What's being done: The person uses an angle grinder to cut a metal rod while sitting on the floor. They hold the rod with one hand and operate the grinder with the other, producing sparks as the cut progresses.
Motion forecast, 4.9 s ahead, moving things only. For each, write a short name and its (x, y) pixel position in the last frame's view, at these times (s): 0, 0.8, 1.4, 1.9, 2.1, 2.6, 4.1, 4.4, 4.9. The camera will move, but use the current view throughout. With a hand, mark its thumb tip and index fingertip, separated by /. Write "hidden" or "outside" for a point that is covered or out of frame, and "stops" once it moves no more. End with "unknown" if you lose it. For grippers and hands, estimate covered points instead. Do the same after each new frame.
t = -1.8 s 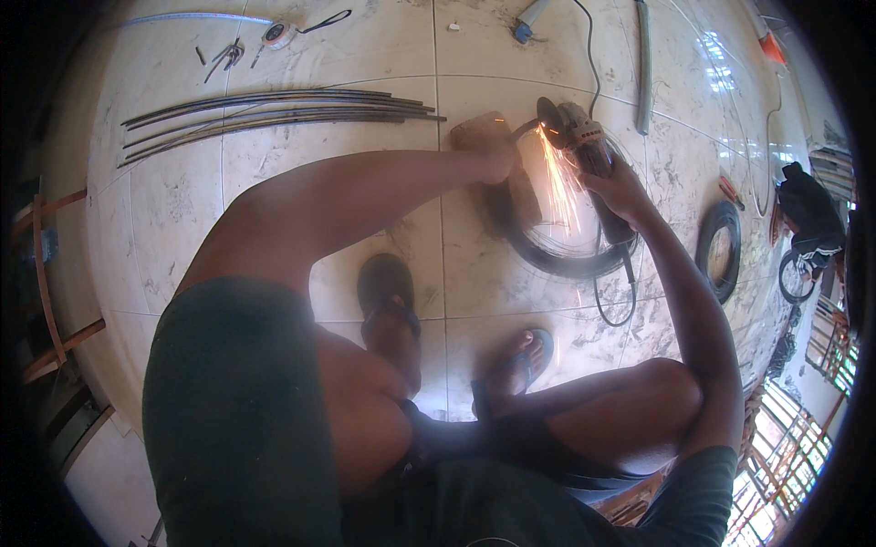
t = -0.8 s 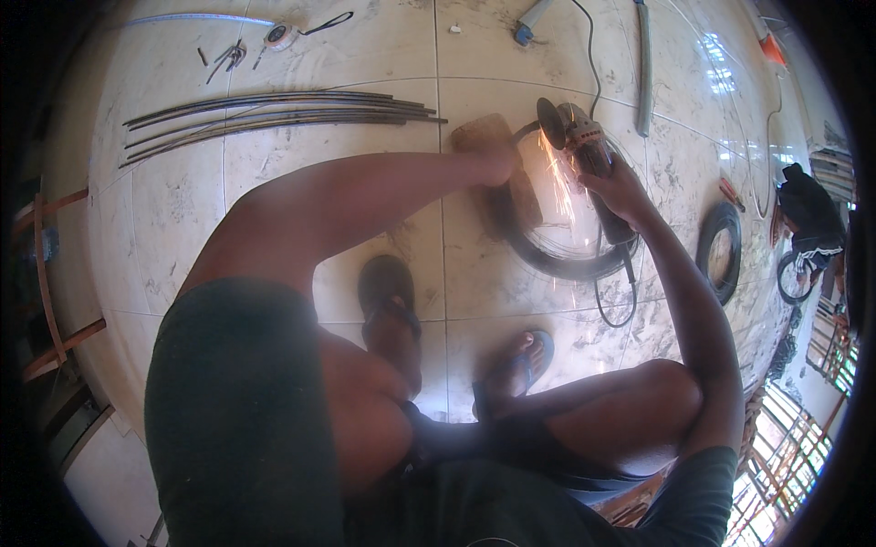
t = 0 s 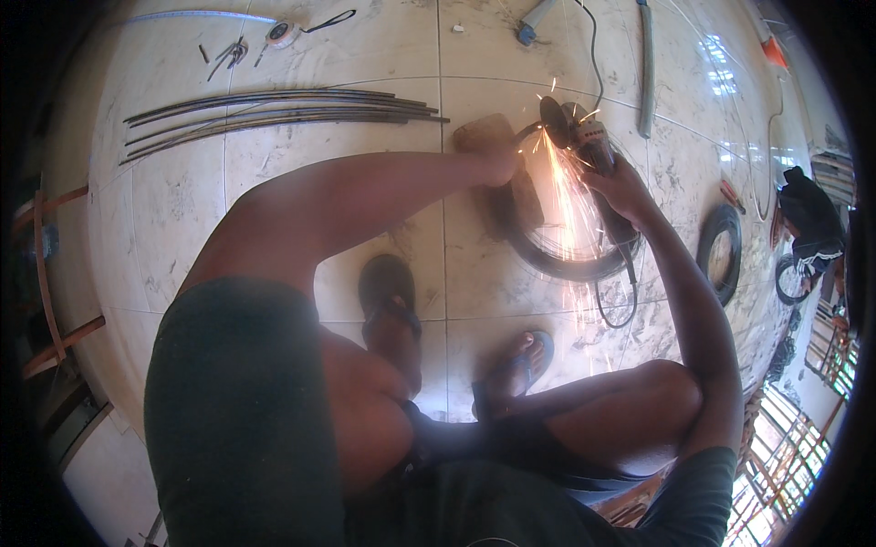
right hand: (585, 177)/(595, 158) (588, 181)/(596, 165) (586, 185)/(594, 168) (585, 185)/(595, 172) (585, 185)/(598, 176) (583, 186)/(598, 175) (583, 181)/(595, 168) stops

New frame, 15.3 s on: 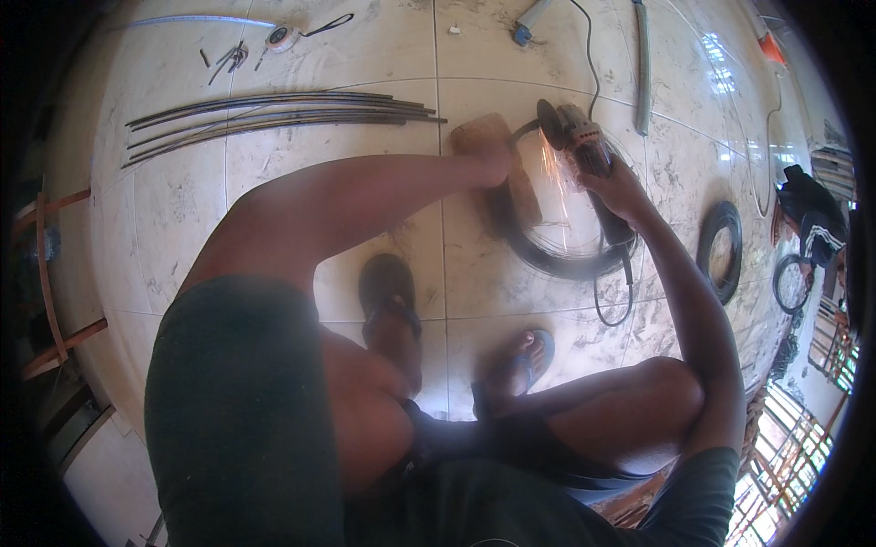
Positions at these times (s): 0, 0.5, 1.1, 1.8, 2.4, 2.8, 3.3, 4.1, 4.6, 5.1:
corded angle grinder: (590, 150) (589, 150) (589, 149) (588, 147) (588, 146) (589, 147) (588, 149) (592, 150) (632, 151) (626, 159)
left hand: (509, 164)/(493, 165) (509, 164)/(493, 166) (512, 163)/(496, 166) (508, 162)/(492, 166) (509, 162)/(493, 165) (510, 162)/(493, 165) (508, 163)/(490, 164) (505, 163)/(489, 169) (503, 161)/(482, 167) (496, 160)/(483, 146)
right hand: (583, 177)/(594, 162) (582, 175)/(594, 159) (581, 175)/(593, 159) (580, 174)/(592, 160) (579, 171)/(590, 155) (579, 172)/(590, 158) (580, 175)/(590, 158) (581, 174)/(591, 157) (621, 172)/(624, 167) (615, 179)/(621, 171)

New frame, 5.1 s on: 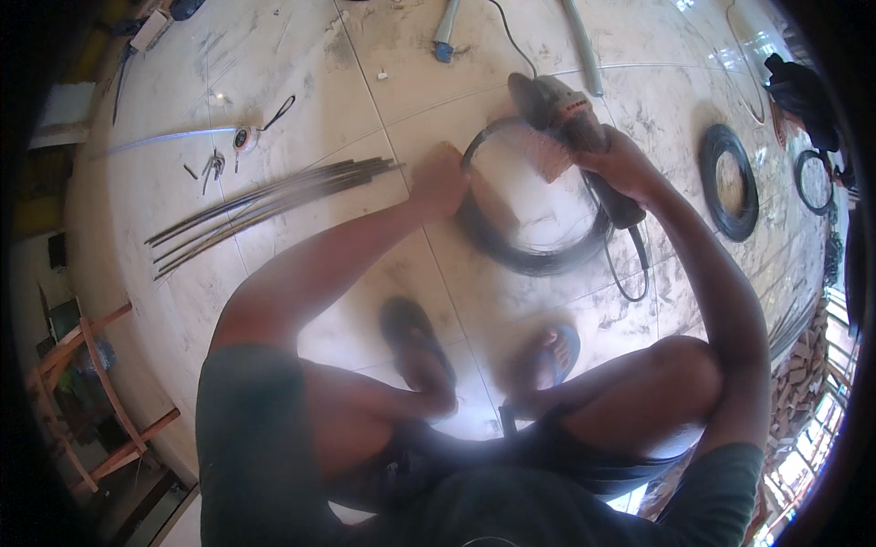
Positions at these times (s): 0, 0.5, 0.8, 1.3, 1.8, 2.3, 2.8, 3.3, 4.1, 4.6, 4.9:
corded angle grinder: (582, 131) (559, 142) (547, 131) stops
left hand: (466, 179)/(451, 171) (471, 182)/(463, 177) (467, 189)/(464, 188) stops
right hand: (576, 157)/(583, 145) (553, 172)/(563, 153) (548, 163)/(556, 147) stops

